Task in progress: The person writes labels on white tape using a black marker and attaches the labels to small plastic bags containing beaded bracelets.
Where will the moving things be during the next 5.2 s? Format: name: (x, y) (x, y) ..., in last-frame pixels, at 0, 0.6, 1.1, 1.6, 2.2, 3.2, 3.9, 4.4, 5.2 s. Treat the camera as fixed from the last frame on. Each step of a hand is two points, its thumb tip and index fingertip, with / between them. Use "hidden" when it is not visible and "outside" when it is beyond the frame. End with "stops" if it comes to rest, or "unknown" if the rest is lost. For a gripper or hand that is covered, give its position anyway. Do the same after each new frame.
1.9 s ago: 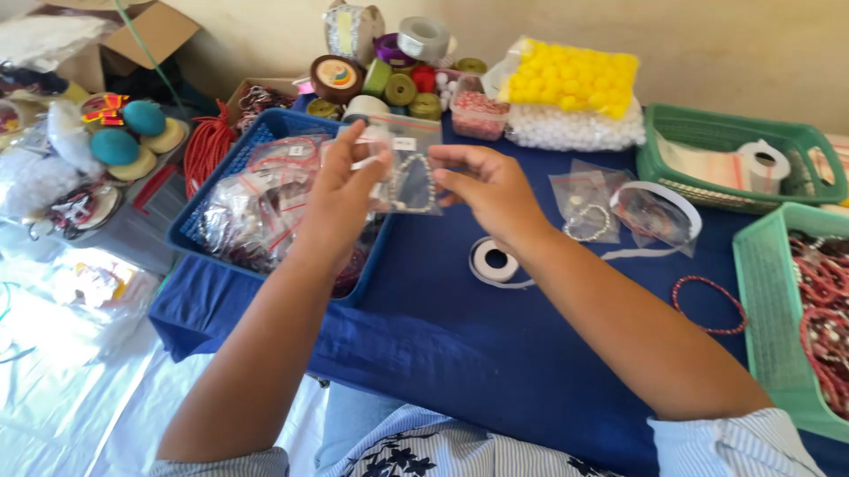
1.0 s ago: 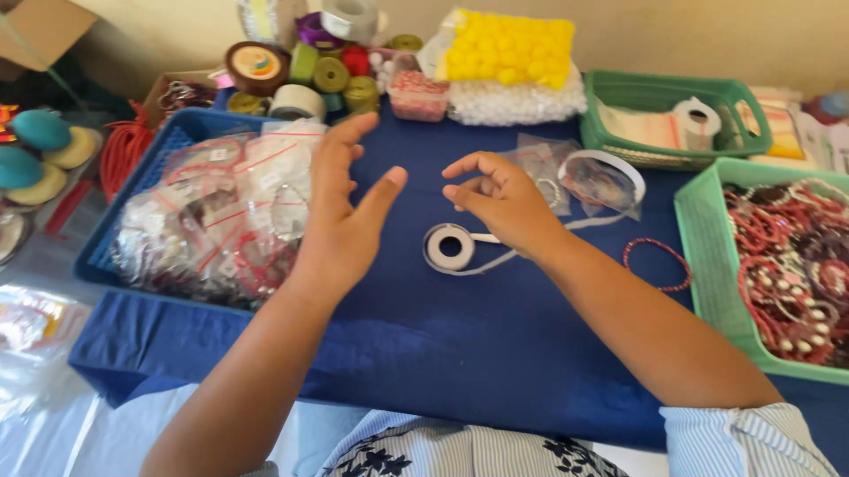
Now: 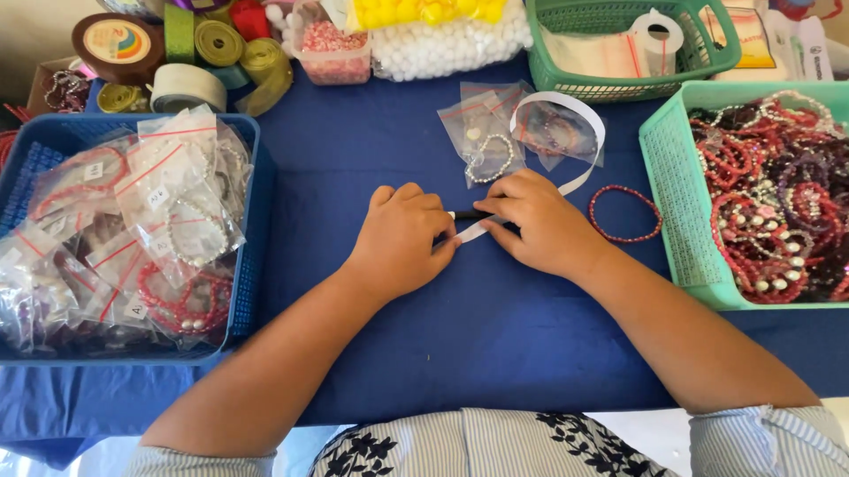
black marker with white cap: (475, 215) (543, 203) (507, 204) (534, 195) (546, 204) (539, 204) (547, 198) (547, 198) (491, 180)
left hand: (454, 244)/(443, 244) (460, 233)/(454, 235) (460, 228)/(456, 226) (454, 232)/(454, 227) (453, 233)/(451, 232) (454, 233)/(450, 232) (456, 235)/(452, 232) stops
right hand: (485, 229)/(479, 210) (521, 194)/(539, 186) (481, 219)/(489, 207) (508, 193)/(497, 183) (482, 196)/(497, 206) (476, 205)/(505, 219) (487, 197)/(513, 213) (487, 197)/(514, 214) (502, 189)/(506, 174)

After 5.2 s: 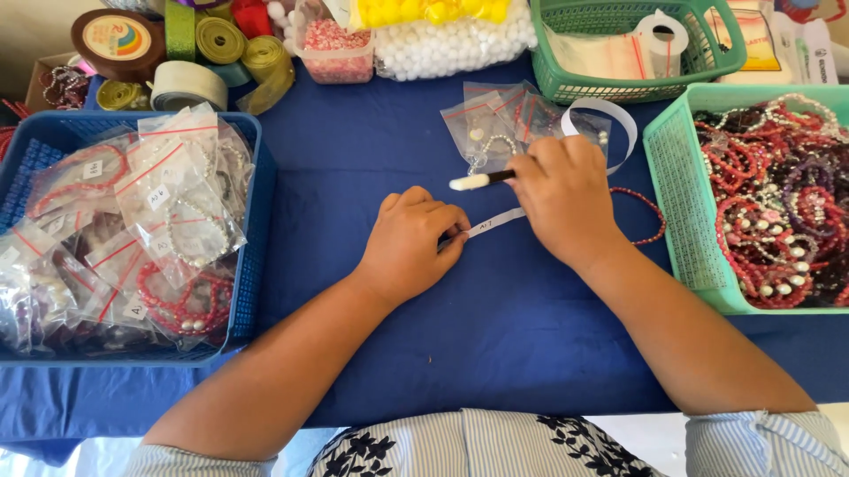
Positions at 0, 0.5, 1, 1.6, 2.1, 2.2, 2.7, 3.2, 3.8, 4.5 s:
black marker with white cap: (504, 176) (489, 192) stops
roll of white label tape: (466, 235) (459, 236) (471, 227) (470, 222) (466, 223) (465, 223) (467, 219) (463, 220) (453, 235) (411, 224)
small white label marked A17: (486, 225) (487, 225) (485, 220) (477, 220) (474, 219) (474, 217) (490, 203) (483, 203) (485, 190) (486, 93)
left hand: (459, 240)/(462, 233) (468, 245)/(467, 230) (471, 235)/(467, 229) (466, 223)/(473, 217) (465, 222)/(472, 218) (462, 223)/(471, 218) (459, 222)/(476, 205) (478, 230)/(476, 212) (473, 201)/(466, 196) (486, 143)/(432, 112)
right hand: (509, 185)/(514, 169) (520, 191)/(516, 187) (510, 201)/(499, 188) (469, 230)/(483, 207) (477, 225)/(483, 205) (481, 226)/(486, 203) (491, 213)/(495, 191) (486, 218)/(491, 202) (487, 193)/(508, 141) (499, 87)/(519, 50)

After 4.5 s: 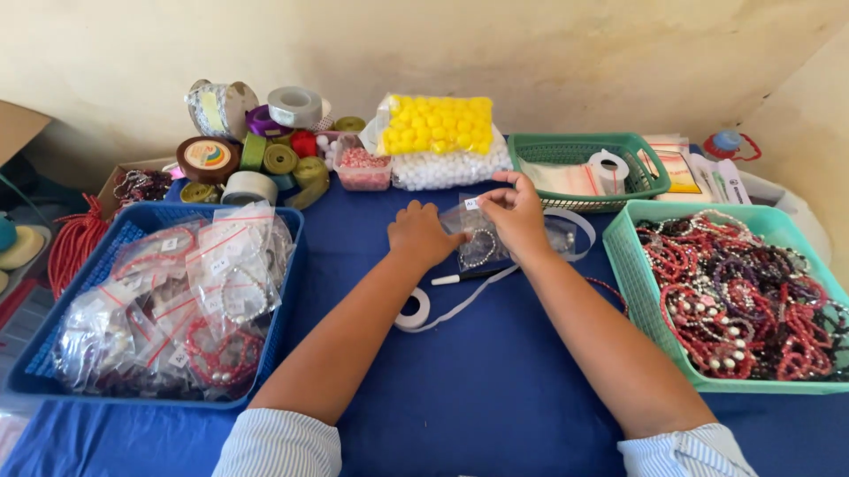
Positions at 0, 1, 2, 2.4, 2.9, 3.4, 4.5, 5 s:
zip bag with silver bead bracelet: (478, 238) (473, 228) (462, 226) (467, 218) stops
left hand: (471, 239)/(430, 216) (462, 213)/(453, 189) (454, 209)/(442, 188) (457, 207)/(447, 180) (458, 203)/(460, 208) (454, 198)/(459, 205) (459, 206)/(460, 205) (457, 198)/(459, 208)
right hand: (480, 200)/(494, 176) (481, 196)/(489, 182) (466, 209)/(471, 182) (463, 208)/(490, 172) (467, 201)/(489, 169) stops

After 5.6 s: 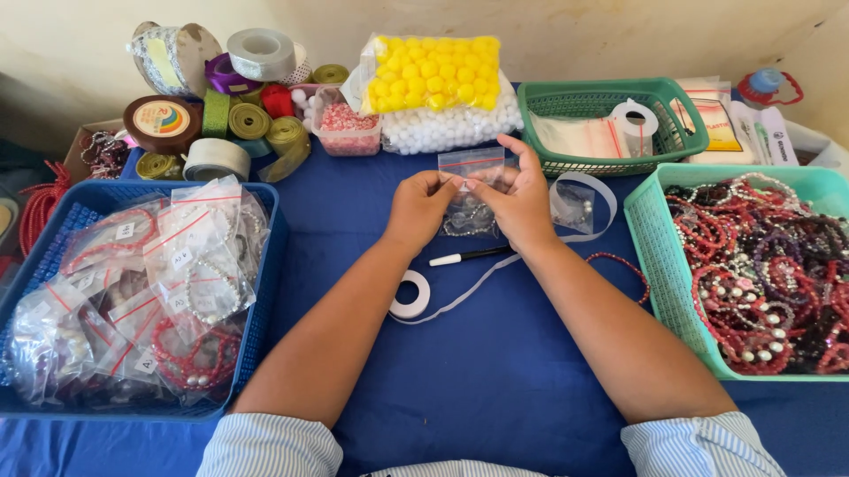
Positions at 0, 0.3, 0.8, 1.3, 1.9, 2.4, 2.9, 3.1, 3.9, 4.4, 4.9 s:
zip bag with silver bead bracelet: (472, 195) (472, 192) (468, 193) (469, 190) (423, 193) (259, 233) (206, 287) stops
black marker with white cap: (472, 254) (472, 254) (472, 254) (472, 254) (472, 254) (472, 254) (472, 254) (472, 254) (472, 254) (488, 260) (536, 276)
roll of white label tape: (409, 293) (409, 293) (409, 293) (409, 293) (409, 293) (409, 293) (409, 293) (409, 293) (462, 304) (467, 301) (468, 293)
small white label marked A17: (463, 184) (463, 180) (460, 181) (460, 172) (412, 172) (248, 203) (226, 224) (217, 232) (180, 266) stops
left hand: (458, 179)/(463, 185) (462, 186)/(464, 185) (450, 173)/(458, 189) (454, 198)/(460, 185) (420, 206)/(382, 161) (248, 247)/(225, 198) (151, 262)/(68, 224) (229, 256)/(139, 205) (471, 319)/(470, 278) (466, 308)/(458, 304) (463, 295)/(461, 295)
right hand: (470, 185)/(497, 138) (470, 185)/(498, 138) (469, 188)/(495, 143) (474, 183)/(489, 156) (451, 191)/(451, 183) (302, 228)/(295, 209) (266, 259)/(254, 235) (297, 255)/(284, 232) (492, 267)/(490, 254) (500, 268)/(493, 256) (495, 261)/(502, 247)

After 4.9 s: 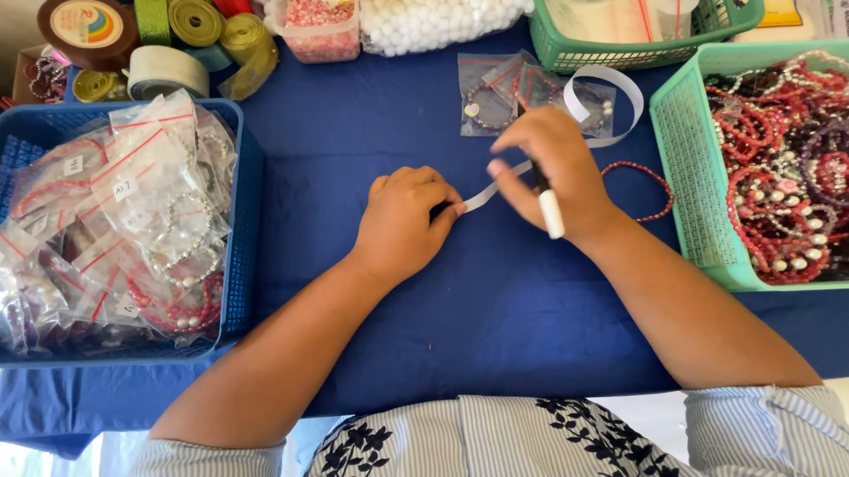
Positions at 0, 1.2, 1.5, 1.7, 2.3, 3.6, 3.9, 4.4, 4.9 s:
black marker with white cap: (541, 183) (553, 166) (538, 174) (538, 175) (541, 175) (475, 149) (481, 160) (471, 158) (471, 158)
right hand: (494, 167)/(502, 149) (481, 163)/(497, 183) (465, 180)/(490, 195) (466, 177)/(489, 193) (470, 173)/(495, 193) (508, 155)/(501, 136) (507, 159)/(499, 146) (485, 197)/(478, 180) (467, 215)/(463, 183)

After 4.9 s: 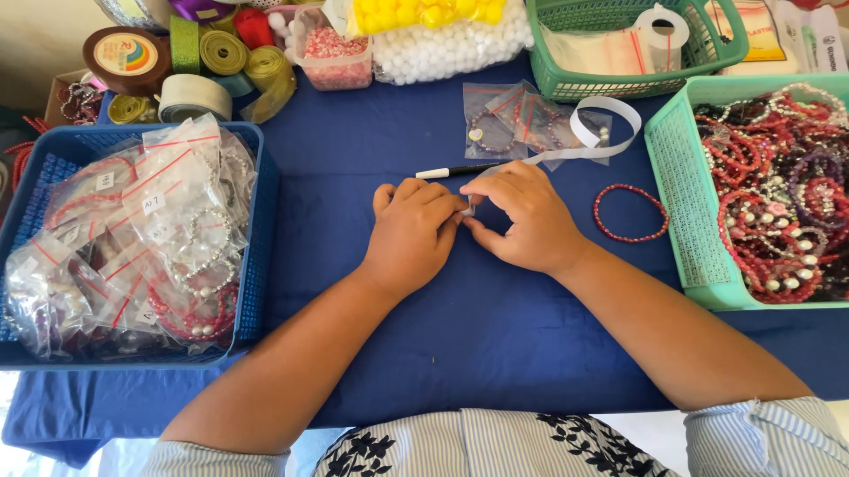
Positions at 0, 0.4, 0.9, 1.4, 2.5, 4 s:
zip bag with dark bead bracelet: (494, 122) (494, 122) (494, 122) (494, 122) (495, 128) (477, 150)
roll of white label tape: (464, 211) (463, 212) (463, 203) (461, 204) (419, 227) (419, 227)
small white label marked A18: (470, 209) (470, 209) (482, 198) (467, 201) (505, 89) (496, 124)
left hand: (457, 215)/(464, 209) (456, 216)/(463, 210) (450, 213)/(457, 213) (463, 213)/(459, 207) (489, 129)/(457, 115) (439, 126)/(445, 122)
right hand: (470, 224)/(466, 192) (474, 216)/(469, 189) (484, 207)/(483, 175) (471, 218)/(465, 188) (511, 95)/(526, 62) (511, 124)/(515, 102)

